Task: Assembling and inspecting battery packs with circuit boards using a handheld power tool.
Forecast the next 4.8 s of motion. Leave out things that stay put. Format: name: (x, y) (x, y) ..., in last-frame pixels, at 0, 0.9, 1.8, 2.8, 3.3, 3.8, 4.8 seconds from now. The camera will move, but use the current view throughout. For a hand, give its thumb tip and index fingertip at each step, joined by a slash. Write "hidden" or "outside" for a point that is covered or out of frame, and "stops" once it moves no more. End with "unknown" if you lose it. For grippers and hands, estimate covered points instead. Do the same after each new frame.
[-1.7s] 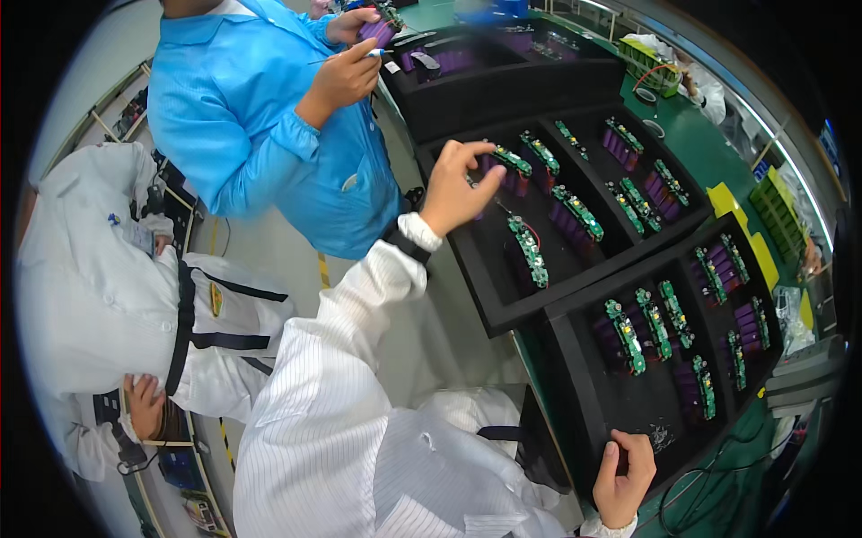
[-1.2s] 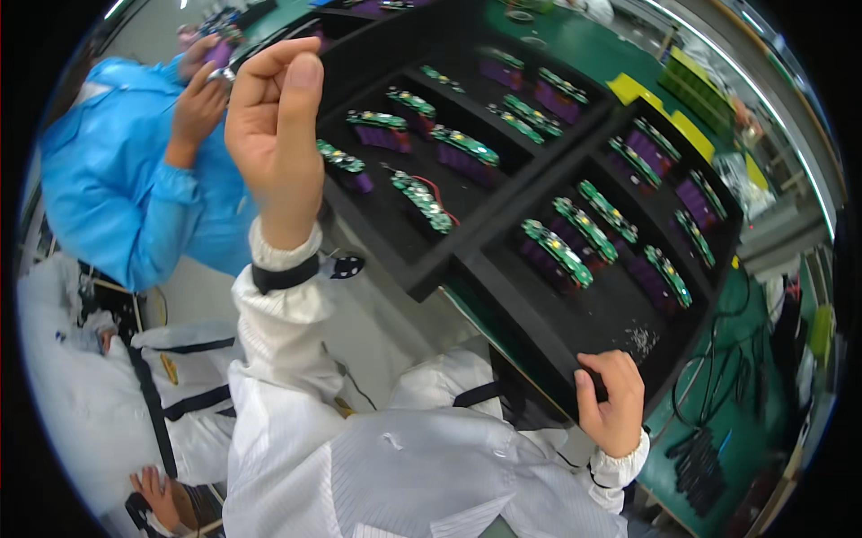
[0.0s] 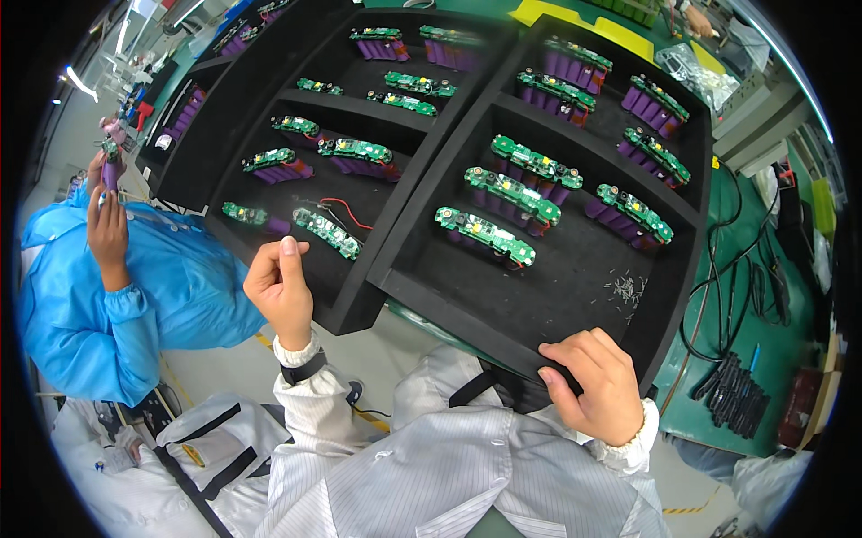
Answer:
left hand: (288, 238)/(299, 247) (292, 237)/(301, 245) (292, 239)/(302, 245) (326, 233)/(333, 247) (319, 226)/(325, 238) stops
right hand: (549, 374)/(552, 351) (550, 372)/(552, 351) (553, 372)/(552, 352) (555, 359)/(557, 326) (554, 356)/(554, 332) stops

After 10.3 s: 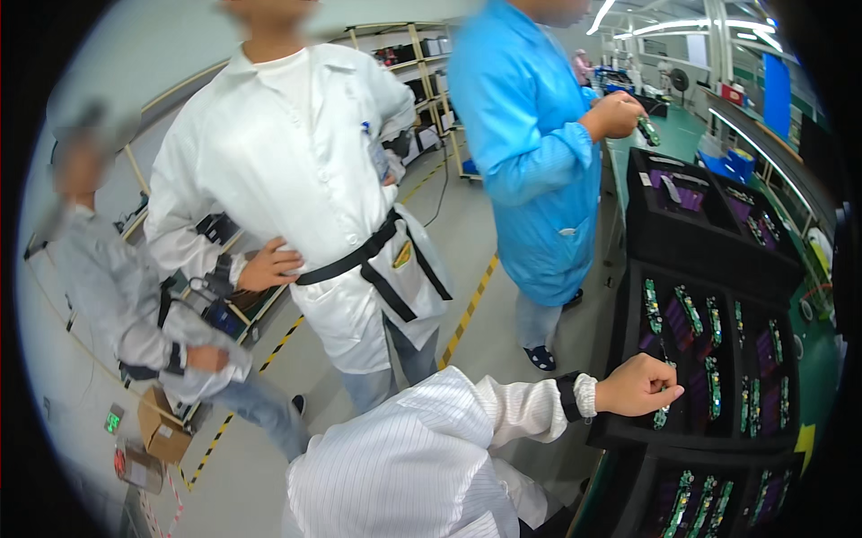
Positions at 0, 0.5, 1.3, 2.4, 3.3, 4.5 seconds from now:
left hand: (675, 390)/(659, 394) (677, 388)/(659, 392) (668, 387)/(655, 392) (719, 392)/(719, 389) (688, 409)/(678, 409) (654, 191)/(673, 194)

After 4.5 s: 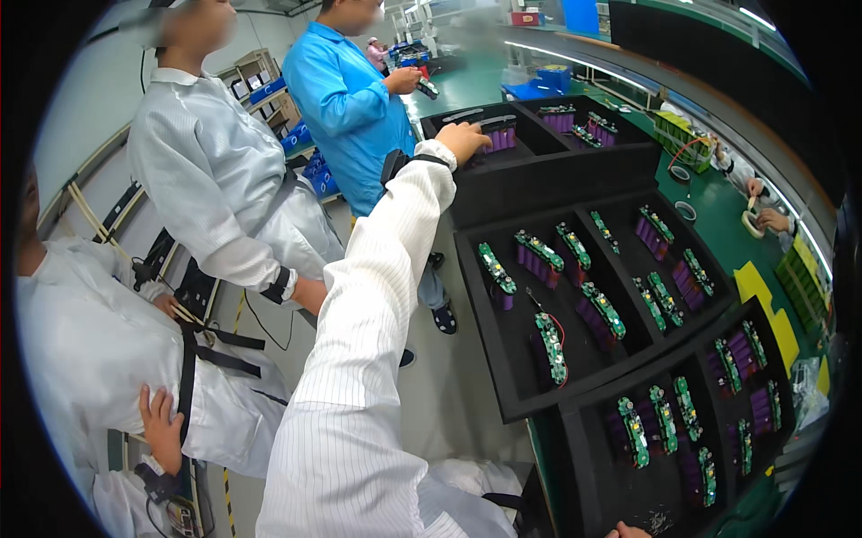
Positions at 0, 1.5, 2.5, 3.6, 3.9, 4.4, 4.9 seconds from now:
purple battery pack with black foam strip: hidden (481, 113) (602, 505) (594, 444) (602, 454) outside outside
black and red electric screwdriver: hidden hidden outside (711, 527) hidden hidden hidden
left hand: (466, 150)/(488, 144) (478, 124)/(475, 107) (583, 521)/(610, 497) (579, 462)/(599, 439) (594, 475)/(603, 463) outside outside
right hand: (619, 529)/(623, 523) outside/(606, 530) outside (718, 512)/(721, 508) unknown

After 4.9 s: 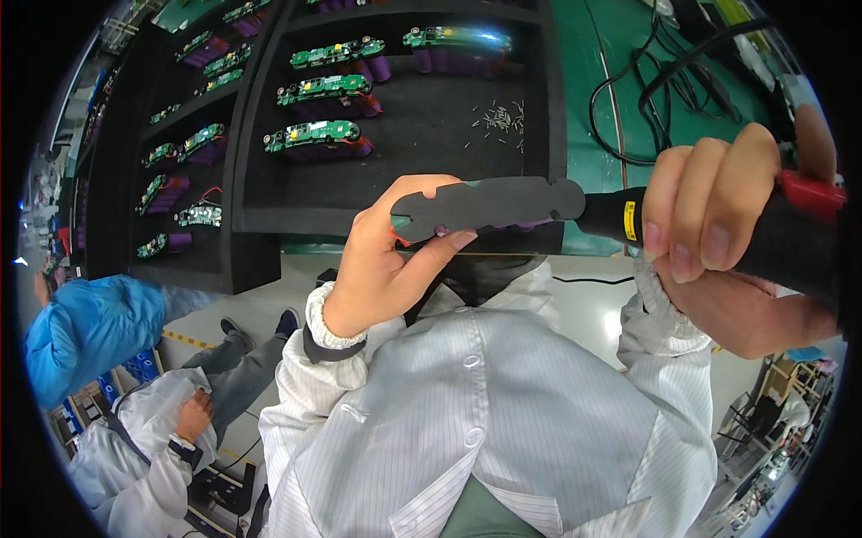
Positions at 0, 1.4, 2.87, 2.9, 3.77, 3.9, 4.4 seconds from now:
purple battery pack with black foam strip: (488, 208) (485, 228) (478, 225) (478, 225) (419, 136) (424, 129) (461, 100)
black and red electric screwdriver: (727, 229) (701, 179) (711, 181) (712, 181) (568, 64) (545, 68) (548, 48)
left hand: (460, 237)/(463, 198) (460, 245)/(461, 204) (453, 246)/(460, 205) (453, 246)/(459, 205) (421, 177)/(404, 144) (420, 172)/(395, 129) (452, 140)/(419, 117)
right hand: (801, 265)/(742, 255) (764, 183)/(732, 198) (752, 224)/(730, 240) (751, 213)/(732, 233) (533, 137)/(526, 64) (516, 133)/(506, 59) (531, 105)/(522, 37)

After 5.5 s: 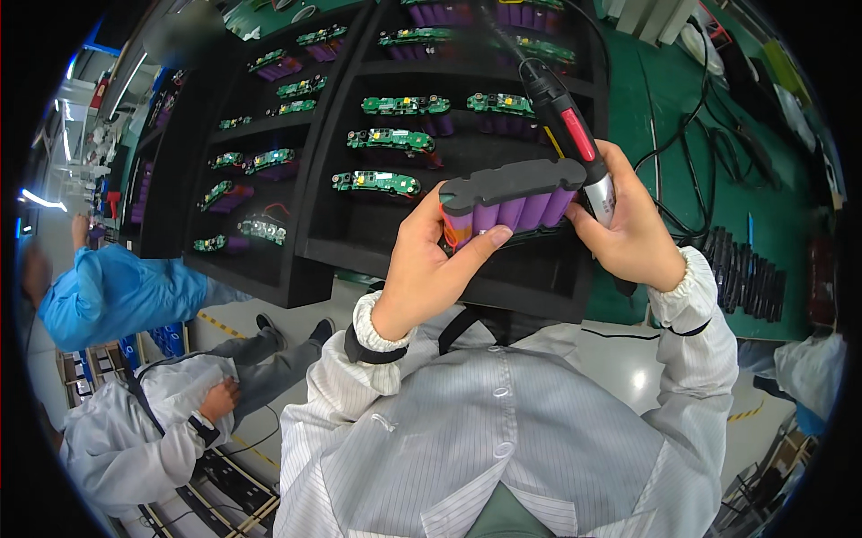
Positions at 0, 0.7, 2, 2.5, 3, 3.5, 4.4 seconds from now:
purple battery pack with black foam strip: (513, 200) (464, 184) (470, 213) (478, 180) (481, 182) (474, 181) (474, 179)
black and red electric screwdriver: (579, 155) (595, 154) (637, 113) (663, 148) (677, 154) (645, 105) (665, 101)
left hand: (500, 234)/(490, 189) (468, 213)/(451, 182) (435, 242)/(507, 188) (473, 183)/(500, 180) (463, 187)/(506, 178) (454, 178)/(499, 183) (452, 173)/(497, 184)
right hand: (571, 206)/(573, 148) (579, 184)/(586, 141) (622, 103)/(602, 71) unknown

